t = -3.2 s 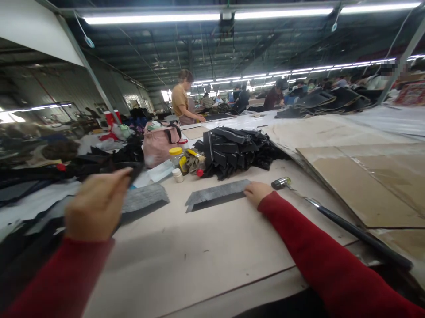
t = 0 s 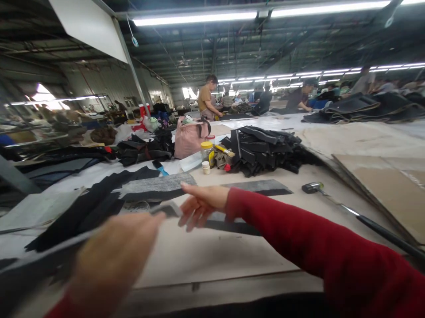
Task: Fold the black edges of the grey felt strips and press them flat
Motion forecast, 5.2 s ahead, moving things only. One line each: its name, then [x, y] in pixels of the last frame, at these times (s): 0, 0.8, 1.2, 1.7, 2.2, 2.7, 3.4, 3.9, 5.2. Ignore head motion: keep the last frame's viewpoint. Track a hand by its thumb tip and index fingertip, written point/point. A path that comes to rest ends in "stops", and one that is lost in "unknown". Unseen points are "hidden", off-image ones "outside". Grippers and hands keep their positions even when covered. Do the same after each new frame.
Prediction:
grey and black felt strip: [86, 238] [245, 242] [248, 234] [243, 217] [238, 221] [236, 221] [233, 222] [235, 221] [225, 223]
left hand: [165, 238]/[174, 223] [214, 234]/[211, 239] [221, 239]/[218, 239] [199, 220]/[194, 225] [198, 227]/[191, 232] [199, 228]/[192, 233] [201, 228]/[192, 234] [201, 227]/[200, 229] [257, 243]/[259, 222]
right hand: [183, 186]/[177, 220] [286, 248]/[276, 246] [292, 231]/[289, 234] [278, 212]/[280, 218] [269, 215]/[281, 222] [269, 216]/[279, 222] [270, 217]/[278, 222] [271, 218]/[269, 206] [288, 232]/[277, 227]

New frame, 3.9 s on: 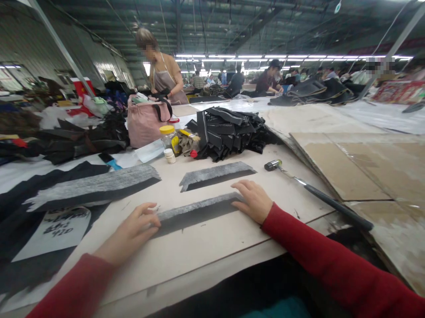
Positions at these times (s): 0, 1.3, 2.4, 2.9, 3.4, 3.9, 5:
grey and black felt strip: [198, 212] [185, 216] [189, 216] [189, 215] [201, 194] [140, 183] [200, 211]
left hand: [157, 227]/[158, 229] [219, 230]/[223, 208] [227, 215]/[231, 214] [232, 213]/[231, 216] [203, 197]/[202, 203] [130, 181]/[128, 187] [189, 224]/[196, 222]
right hand: [234, 202]/[232, 190] [249, 213]/[240, 209] [255, 218]/[245, 215] [247, 218]/[236, 213] [246, 217]/[237, 213] [241, 218]/[232, 216] [241, 206]/[235, 195]

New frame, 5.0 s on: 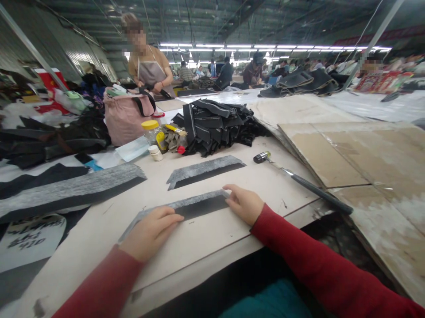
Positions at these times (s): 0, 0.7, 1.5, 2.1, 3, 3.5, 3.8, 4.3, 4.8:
grey and black felt strip: [187, 208] [189, 207] [170, 212] stops
left hand: [175, 224]/[183, 221] [177, 219]/[189, 210] [210, 203]/[215, 205] [224, 207]/[230, 203] [221, 207]/[224, 198] [222, 207]/[224, 199] [221, 206]/[224, 188] [223, 206]/[228, 188] [224, 205]/[229, 200]
right hand: [230, 201]/[224, 190] [221, 204]/[213, 201] [234, 205]/[229, 204] [232, 199]/[228, 201] [229, 198]/[228, 197] [229, 201]/[223, 200] [228, 202]/[223, 201] [234, 204]/[226, 200] [235, 207]/[229, 204]

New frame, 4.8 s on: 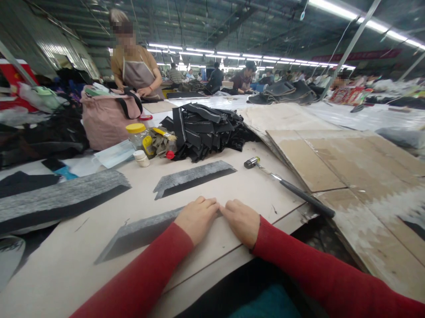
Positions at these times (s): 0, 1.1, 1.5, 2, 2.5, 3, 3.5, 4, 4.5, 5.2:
grey and black felt strip: [157, 226] [160, 222] [171, 213] [181, 205] [180, 204] [178, 205] [209, 204] [202, 205] [200, 207] [191, 208]
left hand: [217, 214]/[221, 209] [204, 202]/[206, 200] [213, 196]/[216, 193] [218, 192]/[222, 187] [219, 192]/[223, 190] [215, 195]/[221, 191] [206, 198]/[213, 195] [198, 199]/[205, 194] [193, 201]/[201, 200] [180, 203]/[188, 198]
right hand: [227, 215]/[221, 212] [213, 199]/[213, 200] [222, 187]/[222, 191] [229, 189]/[223, 185] [229, 189]/[223, 188] [222, 195]/[226, 194] [223, 195]/[215, 193] [211, 197]/[215, 195] [210, 199]/[205, 201] [202, 201]/[194, 199]

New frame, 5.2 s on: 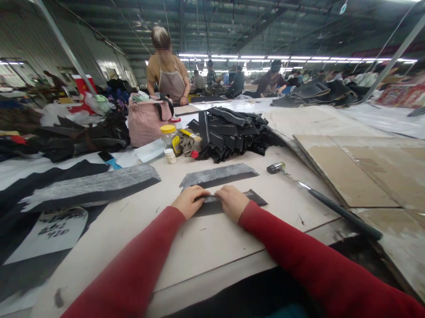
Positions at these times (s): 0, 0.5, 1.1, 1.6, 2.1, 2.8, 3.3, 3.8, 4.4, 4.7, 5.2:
grey and black felt strip: [212, 205] [207, 208] [201, 208] [195, 209] [197, 209] [241, 256] [243, 252] [243, 253] stops
left hand: [203, 199]/[210, 196] [199, 200]/[208, 197] [191, 201]/[198, 201] [184, 204]/[190, 199] [188, 210]/[191, 203] [199, 206]/[204, 190] [204, 200]/[208, 198] [200, 199]/[208, 199] [201, 195]/[210, 190] [209, 204]/[217, 193] [211, 202]/[219, 201]
right hand: [224, 200]/[216, 197] [210, 202]/[213, 203] [206, 203]/[203, 205] [200, 205]/[196, 201] [199, 209]/[196, 205] [224, 216]/[220, 209] [217, 202]/[211, 197] [216, 202]/[210, 200] [211, 204]/[212, 203] [224, 194]/[220, 191] [226, 198]/[220, 200]

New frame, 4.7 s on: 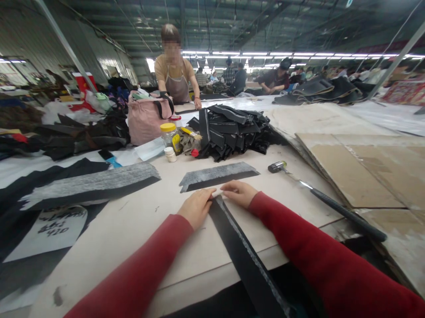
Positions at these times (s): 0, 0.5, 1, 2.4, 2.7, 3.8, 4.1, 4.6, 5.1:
grey and black felt strip: [244, 254] [244, 256] [243, 254] [262, 211] [260, 210] [229, 206] [237, 207] [224, 207] [228, 208]
left hand: [209, 203]/[216, 192] [210, 202]/[219, 201] [216, 203]/[214, 207] [209, 200]/[212, 201] [207, 200]/[212, 203] [193, 199]/[197, 196] [213, 200]/[216, 195] [219, 206]/[222, 204] [216, 205]/[221, 196]
right hand: [224, 193]/[219, 191] [226, 198]/[219, 199] [223, 199]/[221, 203] [224, 204]/[216, 202] [223, 204]/[215, 202] [298, 187]/[295, 177] [289, 201]/[282, 192] [228, 208]/[229, 208] [239, 206]/[238, 200]

